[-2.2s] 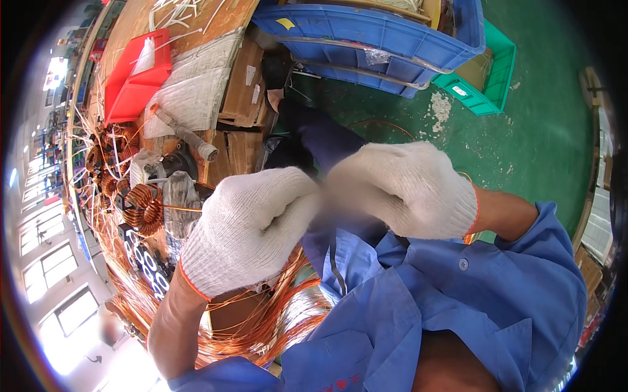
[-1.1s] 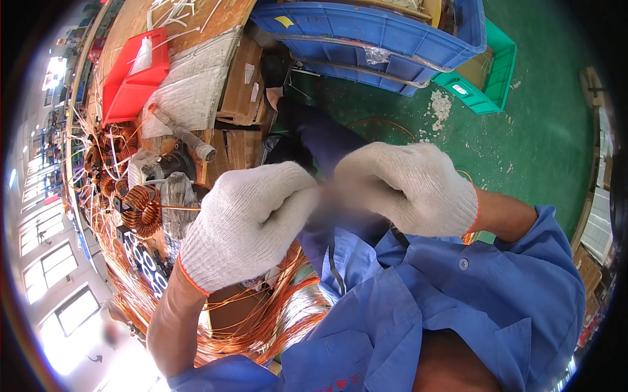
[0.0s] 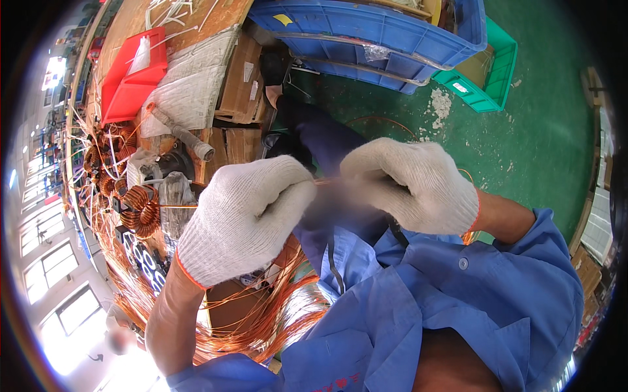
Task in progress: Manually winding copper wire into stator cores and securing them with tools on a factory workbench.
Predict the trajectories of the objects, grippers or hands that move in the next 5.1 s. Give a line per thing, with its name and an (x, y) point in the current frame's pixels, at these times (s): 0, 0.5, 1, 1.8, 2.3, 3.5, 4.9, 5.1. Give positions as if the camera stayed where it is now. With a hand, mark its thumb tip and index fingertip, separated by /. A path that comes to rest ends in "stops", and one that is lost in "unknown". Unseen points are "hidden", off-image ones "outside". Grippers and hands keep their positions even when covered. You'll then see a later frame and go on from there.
right hand: (370, 189)/(355, 169) (368, 186)/(343, 153) (361, 191)/(351, 156) (356, 192)/(346, 157) (334, 193)/(314, 136) (327, 195)/(324, 177) (314, 197)/(299, 152) (296, 194)/(281, 140)

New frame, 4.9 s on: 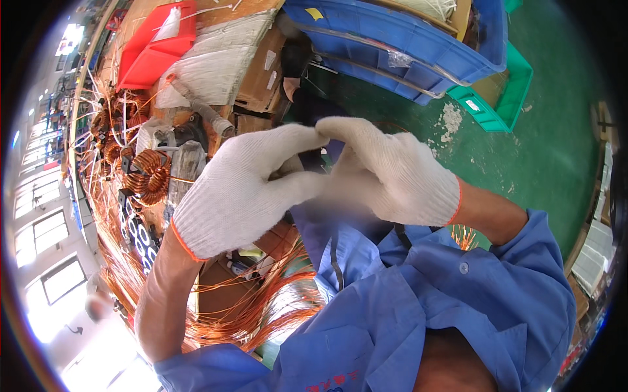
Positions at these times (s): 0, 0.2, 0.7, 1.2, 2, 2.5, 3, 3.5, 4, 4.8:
copper-wound toroidal coil: (149, 175) (149, 175) (149, 175) (149, 175) (149, 175) (156, 175) (162, 174) (160, 152) (163, 161) (162, 162)
white insulating sleeve: hidden hidden hidden hidden (291, 164) (225, 167) (176, 171) (164, 138) (183, 128) (175, 131)
left hand: (316, 181)/(315, 151) (297, 183)/(300, 136) (298, 186)/(301, 166) (304, 182)/(309, 173) (240, 181)/(268, 125) (179, 179)/(178, 158) (151, 134)/(149, 152) (175, 149)/(158, 133) (175, 154)/(162, 137) (175, 157)/(167, 147)
right hand: (337, 182)/(329, 136) (321, 176)/(314, 121) (327, 182)/(320, 172) (338, 186)/(329, 182) (301, 168)/(302, 153) (201, 180)/(220, 195) (191, 179)/(207, 195) (181, 123)/(161, 118) (207, 114)/(195, 107) (180, 88)/(190, 97)

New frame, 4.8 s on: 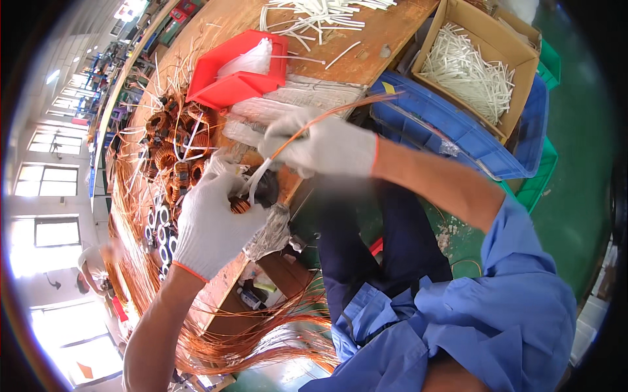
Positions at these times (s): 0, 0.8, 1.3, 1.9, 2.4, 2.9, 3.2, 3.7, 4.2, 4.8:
copper-wound toroidal coil: (239, 204) hidden hidden (233, 235) (237, 227) (236, 227) (235, 226) (234, 222) (234, 218) hidden
white insulating sleeve: (257, 177) (269, 188) (279, 195) (273, 202) (280, 196) (277, 197) (275, 197) (273, 195) (277, 205) (281, 217)
white cable tie: hidden hidden (238, 233) (227, 134) (244, 161) (248, 163) (250, 168) (283, 178) hidden hidden
left hand: (256, 205)/(246, 189) (288, 182)/(267, 180) (262, 200)/(278, 149) (268, 185)/(273, 173) (268, 180)/(259, 186) (269, 182)/(260, 189) (264, 182)/(259, 190) (255, 175)/(249, 184) (242, 169)/(252, 164) (271, 203)/(253, 195)
right hand: (274, 139)/(277, 148) (331, 178)/(321, 169) (263, 176)/(258, 175) (256, 197)/(253, 190) (257, 172)/(255, 163) (274, 162)/(264, 155) (272, 172)/(265, 165) (309, 177)/(312, 176) (292, 152)/(269, 170) (260, 156)/(254, 171)

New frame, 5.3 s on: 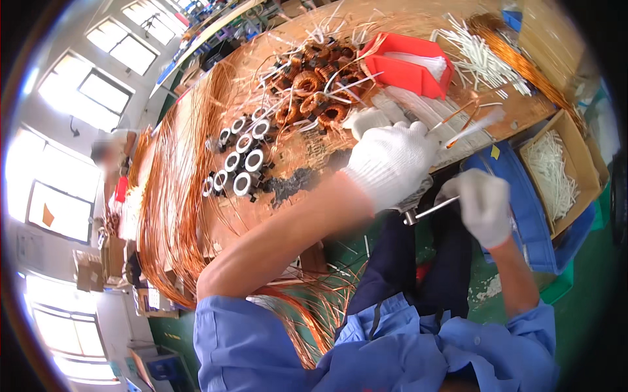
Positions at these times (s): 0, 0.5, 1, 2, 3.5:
metal vise handle: (433, 209) (428, 215) (407, 221) stops
gray ring core with black base: hidden hidden (266, 194) (388, 158) (399, 161)
left hand: (429, 159)/(418, 149) (257, 41)/(252, 56) (274, 188)/(254, 186) (407, 132)/(405, 118) (251, 179)/(257, 181)
right hand: (458, 181)/(459, 187) (442, 213)/(439, 194) (459, 250)/(456, 247) (390, 234)/(405, 196) (450, 216)/(461, 191)

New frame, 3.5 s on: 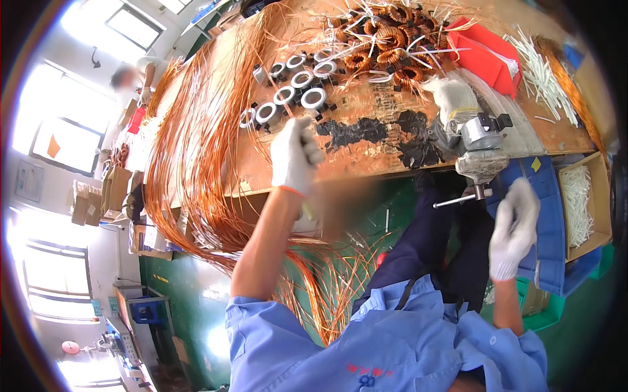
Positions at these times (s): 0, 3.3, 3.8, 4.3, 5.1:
long copper wire strand: hidden (479, 43) outside (390, 35) (475, 168)
right hand: (507, 202)/(521, 181) (534, 110)/(526, 102) (432, 5)/(428, 9) (478, 144)/(494, 126) (516, 230)/(505, 221)

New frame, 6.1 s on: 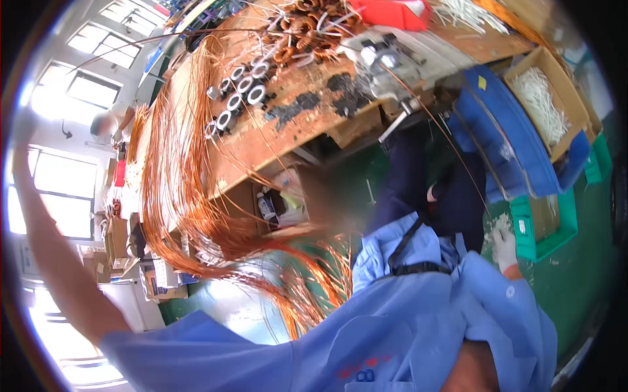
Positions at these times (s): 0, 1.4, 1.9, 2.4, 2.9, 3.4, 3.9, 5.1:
long copper wire strand: (392, 74) (415, 218) (441, 216) (466, 175) (455, 129) (442, 143) (324, 209) (407, 109)
right hand: (489, 223)/(488, 232) (513, 176)/(505, 173) (484, 172)/(465, 176) (467, 198)/(446, 216) (454, 198)/(437, 222) (553, 226)/(534, 231) (495, 244)/(499, 235) (503, 226)/(508, 217)

